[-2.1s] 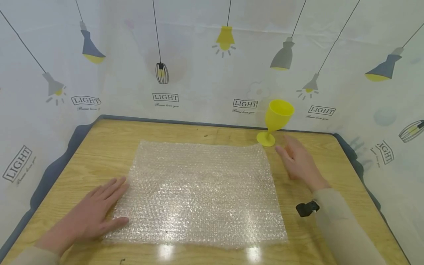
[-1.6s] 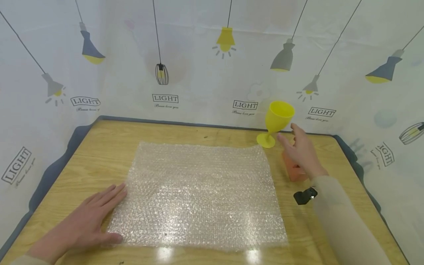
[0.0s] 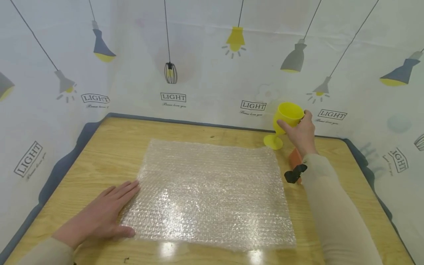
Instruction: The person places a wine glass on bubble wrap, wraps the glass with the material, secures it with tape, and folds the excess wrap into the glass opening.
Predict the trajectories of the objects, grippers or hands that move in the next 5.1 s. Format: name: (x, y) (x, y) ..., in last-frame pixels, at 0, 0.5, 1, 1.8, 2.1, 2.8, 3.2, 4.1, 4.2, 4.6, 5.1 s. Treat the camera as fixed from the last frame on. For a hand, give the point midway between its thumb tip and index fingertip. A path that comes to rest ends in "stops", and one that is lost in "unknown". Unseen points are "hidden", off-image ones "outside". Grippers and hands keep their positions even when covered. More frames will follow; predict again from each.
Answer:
yellow plastic wine glass: (284, 123) (284, 119) (281, 115) (277, 125) (274, 128) (261, 133) (254, 135) (238, 141) (236, 142) (230, 145) (222, 148)
left hand: (143, 205) (146, 202) (147, 202) (149, 201) stops
right hand: (289, 115) (286, 111) (284, 109) (280, 119) (276, 122) (265, 127) (257, 129) (241, 134) (240, 135) (233, 138) (224, 141)

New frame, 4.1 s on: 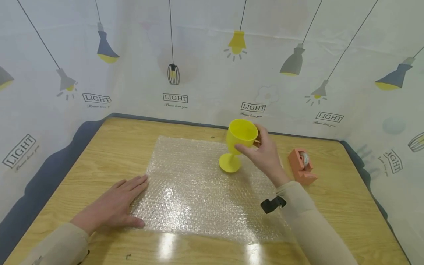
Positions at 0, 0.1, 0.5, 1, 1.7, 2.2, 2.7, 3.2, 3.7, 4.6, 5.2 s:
yellow plastic wine glass: (239, 141) (237, 142) (231, 145) (223, 148) (211, 153) (205, 156) (197, 160) (187, 166) (179, 173) (167, 178) (164, 183)
right hand: (242, 134) (240, 135) (234, 138) (225, 141) (214, 146) (209, 149) (200, 153) (191, 157) (182, 159) (173, 162) (171, 168)

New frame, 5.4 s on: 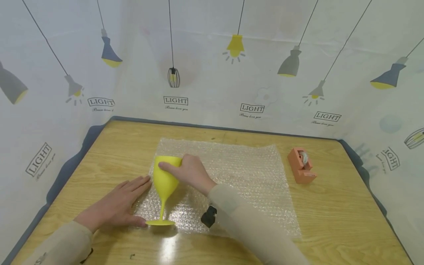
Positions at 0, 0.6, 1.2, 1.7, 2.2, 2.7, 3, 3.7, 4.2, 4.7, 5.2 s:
yellow plastic wine glass: (166, 183) (164, 183) (159, 185) (158, 186) (158, 186) (158, 186) (159, 186) (162, 186) (168, 186) (173, 186) (178, 186)
right hand: (172, 168) (171, 168) (164, 170) (163, 170) (162, 170) (163, 169) (163, 170) (168, 170) (176, 169) (185, 171) (191, 171)

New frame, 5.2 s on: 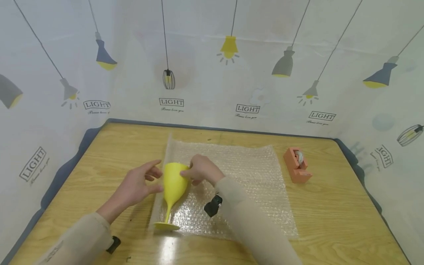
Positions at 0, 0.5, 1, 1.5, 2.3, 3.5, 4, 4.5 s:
yellow plastic wine glass: (174, 188) (178, 187) (181, 188) (184, 188) (190, 188) (197, 187) (200, 188) (202, 189)
clear bubble wrap sheet: (219, 186) (220, 186) (221, 187) (221, 187) (223, 187) (225, 187) stops
left hand: (165, 171) (171, 173) (177, 174) (183, 174) (195, 175) (195, 171) (200, 171) (203, 171)
right hand: (187, 173) (192, 173) (197, 174) (198, 177) (199, 177) (208, 177) (211, 177) (212, 176)

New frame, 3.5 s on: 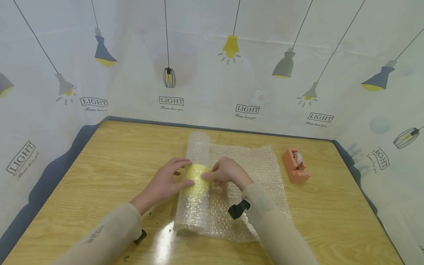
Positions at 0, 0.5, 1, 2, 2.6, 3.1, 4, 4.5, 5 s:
yellow plastic wine glass: (196, 187) (199, 188) (201, 189) (206, 189) (208, 189) (211, 190) (215, 190) stops
clear bubble wrap sheet: (224, 187) (225, 188) (227, 189) (228, 188) (229, 188) (231, 189) (232, 188) stops
left hand: (195, 170) (200, 171) (203, 171) (211, 172) (216, 173) (216, 174) (210, 172) (213, 172) (215, 173)
right hand: (207, 176) (210, 177) (211, 176) (219, 178) (217, 178) (220, 180) (227, 181) stops

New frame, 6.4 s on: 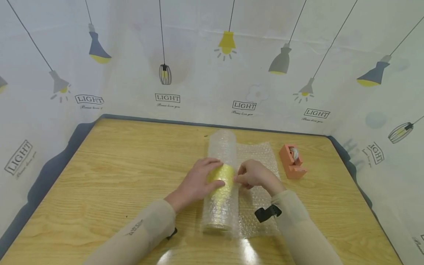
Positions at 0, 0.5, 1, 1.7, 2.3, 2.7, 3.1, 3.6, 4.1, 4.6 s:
yellow plastic wine glass: (221, 188) (223, 188) (226, 188) (228, 188) (229, 188) (227, 187) (223, 188) (224, 189) (227, 189) (231, 189)
left hand: (224, 171) (228, 171) (232, 172) (233, 172) (225, 172) (222, 172) (219, 172) (222, 173) (227, 174) (234, 175)

